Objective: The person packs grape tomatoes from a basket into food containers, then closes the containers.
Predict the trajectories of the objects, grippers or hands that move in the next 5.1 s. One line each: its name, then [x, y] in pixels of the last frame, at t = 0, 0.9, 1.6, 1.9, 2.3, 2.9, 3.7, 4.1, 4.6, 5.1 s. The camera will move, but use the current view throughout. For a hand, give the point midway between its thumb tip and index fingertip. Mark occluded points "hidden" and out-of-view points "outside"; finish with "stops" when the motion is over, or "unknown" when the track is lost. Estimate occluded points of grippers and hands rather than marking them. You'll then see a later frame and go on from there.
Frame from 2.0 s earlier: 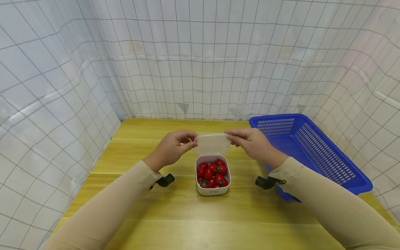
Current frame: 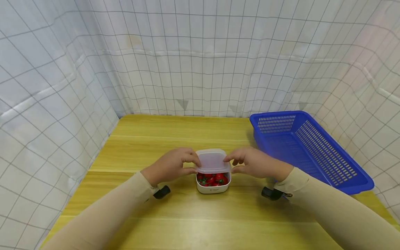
left hand: [193, 171] [194, 172] [194, 174] [195, 176] [195, 177] [198, 174] [202, 163] stops

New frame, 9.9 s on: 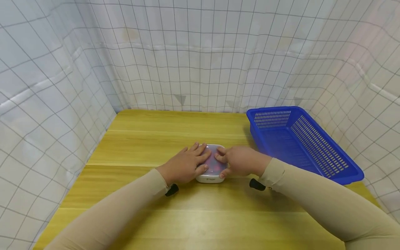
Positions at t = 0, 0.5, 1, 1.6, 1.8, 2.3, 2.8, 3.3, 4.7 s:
left hand: [204, 159] [199, 162] [193, 166] [194, 170] [194, 170] [193, 170] [193, 172] [194, 172] [201, 164]
right hand: [211, 166] [211, 166] [214, 168] [218, 168] [217, 167] [220, 167] [221, 168] [221, 171] [212, 161]

